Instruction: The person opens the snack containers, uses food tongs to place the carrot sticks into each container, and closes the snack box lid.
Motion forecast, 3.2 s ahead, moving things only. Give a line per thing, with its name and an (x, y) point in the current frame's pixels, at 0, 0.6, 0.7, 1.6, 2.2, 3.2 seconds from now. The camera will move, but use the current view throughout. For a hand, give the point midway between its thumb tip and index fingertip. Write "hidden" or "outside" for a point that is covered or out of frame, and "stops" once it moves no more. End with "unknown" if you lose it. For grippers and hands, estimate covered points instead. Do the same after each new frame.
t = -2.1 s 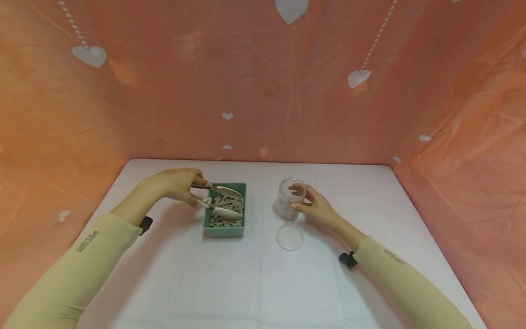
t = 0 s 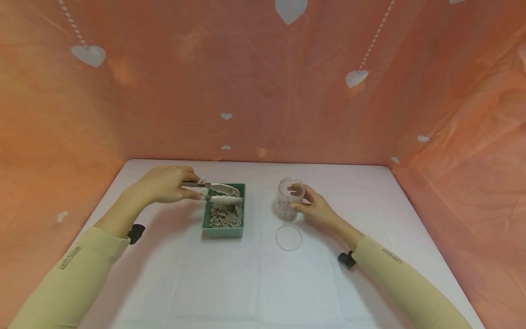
metal food tongs with white tips: (211, 192) (207, 187) (207, 187) (223, 171) (258, 165) (273, 179)
bunch of brown snack sticks: (233, 195) (230, 189) (231, 189) (250, 172) (285, 166) (294, 183)
left hand: (197, 191) (194, 187) (194, 187) (208, 172) (243, 165) (259, 176)

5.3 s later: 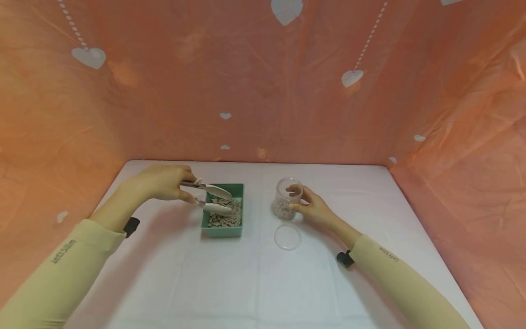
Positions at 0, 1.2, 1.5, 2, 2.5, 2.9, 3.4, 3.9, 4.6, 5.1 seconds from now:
metal food tongs with white tips: (205, 195) (207, 195) (207, 196) (207, 194) (208, 187) (209, 184) (225, 175) (253, 168) (270, 172) (267, 175)
bunch of brown snack sticks: hidden hidden (225, 204) (227, 202) (233, 195) (235, 191) (251, 180) (280, 173) (296, 178) (291, 182)
left hand: (193, 194) (196, 195) (196, 197) (194, 194) (194, 187) (194, 182) (209, 173) (237, 166) (255, 171) (252, 173)

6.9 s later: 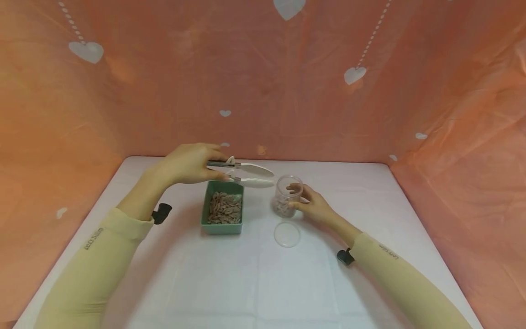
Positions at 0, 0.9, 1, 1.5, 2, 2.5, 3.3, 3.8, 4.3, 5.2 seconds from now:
metal food tongs with white tips: (241, 172) (208, 197) (208, 198) (209, 200) (212, 200) (213, 198) (213, 197) (211, 195) (209, 193) (206, 185)
bunch of brown snack sticks: hidden hidden hidden hidden hidden hidden (228, 202) (229, 202) (231, 198) (230, 188)
left hand: (225, 172) (195, 195) (195, 197) (199, 200) (202, 198) (202, 195) (201, 196) (199, 196) (196, 192) (192, 183)

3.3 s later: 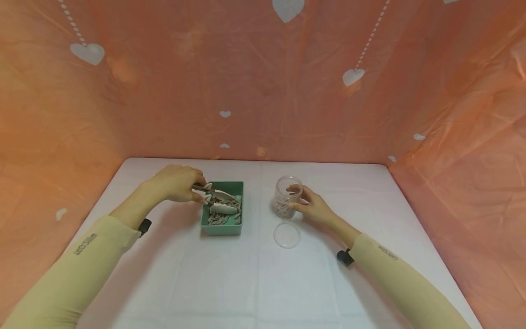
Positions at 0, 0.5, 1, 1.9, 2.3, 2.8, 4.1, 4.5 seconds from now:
metal food tongs with white tips: (213, 197) (211, 196) (209, 194) (206, 185) (206, 182) (211, 177) (261, 165) (271, 169)
bunch of brown snack sticks: (228, 203) (229, 202) (231, 198) (230, 189) (230, 186) (236, 180) (287, 171) (297, 174)
left hand: (200, 197) (198, 197) (196, 193) (192, 184) (192, 181) (196, 175) (245, 166) (257, 167)

